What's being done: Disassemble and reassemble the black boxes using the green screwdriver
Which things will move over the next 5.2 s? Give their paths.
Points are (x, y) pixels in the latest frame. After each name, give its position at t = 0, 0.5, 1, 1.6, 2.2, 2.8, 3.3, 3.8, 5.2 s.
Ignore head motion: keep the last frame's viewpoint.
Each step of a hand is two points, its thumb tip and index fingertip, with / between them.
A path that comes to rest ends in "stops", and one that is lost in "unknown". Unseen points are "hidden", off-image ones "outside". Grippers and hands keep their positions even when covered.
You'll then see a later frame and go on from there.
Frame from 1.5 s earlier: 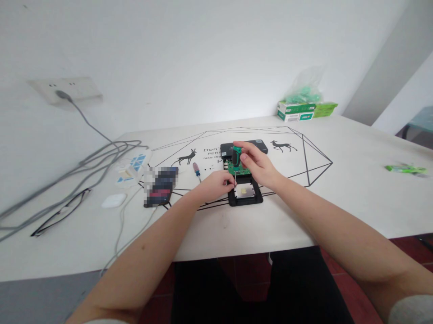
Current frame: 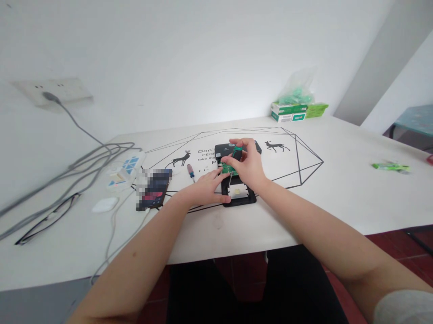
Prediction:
green and black screwdriver: (235, 159) (226, 161) (234, 160) (231, 161) (225, 163) (232, 159) (229, 160) (220, 163) (236, 154)
left hand: (231, 201)/(229, 174) (231, 200)/(230, 174) (231, 201)/(230, 174) (231, 201)/(231, 175) (230, 201)/(231, 173) (231, 201)/(228, 173) (200, 176)/(201, 167) (207, 176)/(201, 171) (210, 165)/(214, 165)
right hand: (221, 158)/(233, 147) (221, 158)/(220, 147) (222, 157)/(230, 145) (219, 161)/(229, 152) (226, 158)/(221, 151) (229, 157)/(233, 144) (231, 162)/(232, 154) (224, 166)/(224, 159) (244, 145)/(249, 148)

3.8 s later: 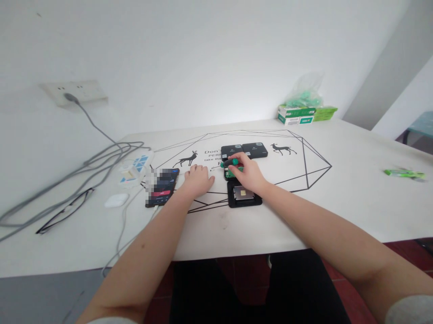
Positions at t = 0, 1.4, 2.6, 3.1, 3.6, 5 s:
green and black screwdriver: (227, 164) (243, 156) (243, 156) (243, 157) (244, 161) (240, 160)
left hand: (213, 176)/(207, 171) (217, 166)/(221, 166) (222, 165)/(220, 170) (226, 170)/(223, 174) (232, 184)/(227, 186) (232, 190)/(233, 191)
right hand: (230, 167)/(230, 160) (251, 146)/(256, 150) (251, 146)/(256, 149) (251, 147)/(252, 148) (250, 150)/(249, 148) (239, 163)/(234, 145)

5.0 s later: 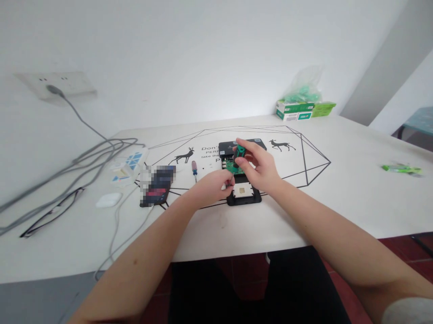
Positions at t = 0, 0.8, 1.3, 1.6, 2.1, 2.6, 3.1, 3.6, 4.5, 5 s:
green and black screwdriver: (238, 157) (239, 158) (236, 161) (234, 164) (232, 168) (233, 167) (235, 167) (231, 168) (238, 166) (238, 167)
left hand: (230, 188)/(231, 189) (229, 185)/(226, 188) (230, 186)/(225, 189) (235, 194)/(231, 195) (230, 195)/(233, 199) (229, 197)/(230, 171) (229, 206)/(225, 170) stops
right hand: (238, 161)/(232, 142) (240, 160)/(236, 141) (235, 166)/(231, 146) (235, 169)/(228, 152) (234, 171)/(224, 156) (238, 162)/(230, 153) (240, 159)/(232, 152) (239, 162)/(227, 154) (235, 162)/(234, 152) (235, 163)/(238, 154)

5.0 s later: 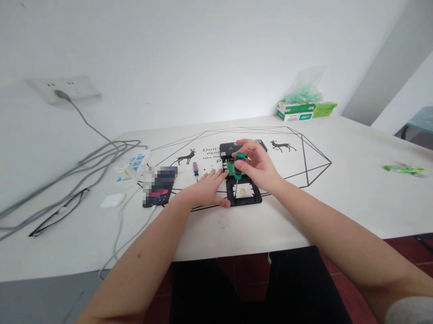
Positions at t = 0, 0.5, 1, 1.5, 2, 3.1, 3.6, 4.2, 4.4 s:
green and black screwdriver: (239, 167) (236, 167) (233, 168) (241, 166) (236, 167) (242, 160) (225, 169) (225, 167) (230, 158)
right hand: (236, 164)/(239, 155) (242, 155)/(232, 152) (238, 160)/(231, 154) (235, 166)/(242, 156) (239, 159)/(233, 153) (237, 158)/(245, 141) (230, 172)/(226, 163) (229, 170)/(225, 162) (235, 159)/(235, 153)

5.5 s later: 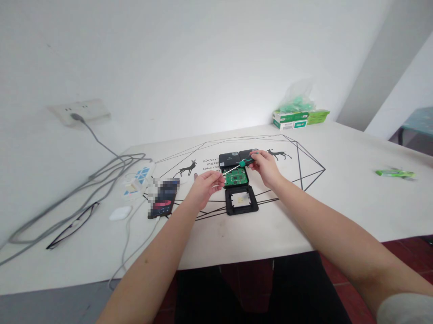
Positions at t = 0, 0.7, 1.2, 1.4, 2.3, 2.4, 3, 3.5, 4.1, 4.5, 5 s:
green and black screwdriver: (244, 163) (250, 162) (252, 163) (252, 164) (254, 162) (253, 163) (254, 155) (245, 170) (248, 172) (247, 172) (244, 171)
left hand: (223, 172)/(221, 177) (241, 178)/(238, 184) (240, 183)/(240, 190) (241, 181)/(239, 189) (241, 181)/(240, 187) (241, 181)/(240, 187) (243, 181)/(243, 186) (251, 196)/(250, 199) (248, 196)/(251, 200) (240, 184)/(246, 180) (231, 187)/(220, 176)
right hand: (252, 156)/(252, 155) (254, 152)/(257, 153) (254, 151)/(256, 151) (254, 151)/(256, 151) (256, 149)/(259, 149) (256, 149)/(259, 149) (257, 149)/(258, 138) (246, 173)/(239, 159) (242, 178)/(241, 162) (250, 166)/(245, 159) (247, 164)/(244, 159)

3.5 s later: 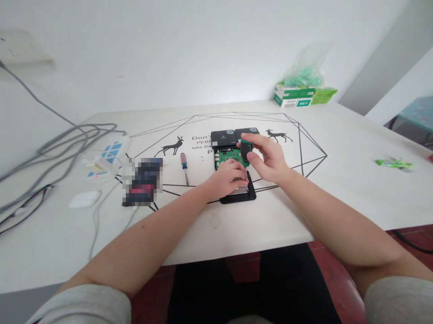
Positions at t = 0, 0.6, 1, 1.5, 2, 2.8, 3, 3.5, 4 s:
green and black screwdriver: (246, 154) (249, 157) (248, 156) (245, 155) (248, 153) (255, 156) (247, 155) (251, 154) (247, 154)
left hand: (247, 182)/(245, 186) (243, 182)/(247, 186) (234, 168)/(241, 164) (223, 171)/(210, 157) (225, 168)/(212, 155) (228, 170)/(211, 155) stops
right hand: (248, 158)/(239, 139) (241, 164)/(242, 143) (254, 149)/(246, 140) (250, 147)/(245, 139) (238, 153)/(247, 140) (241, 148)/(257, 141) (253, 145)/(250, 141) (237, 151)/(253, 139) (251, 144)/(249, 139)

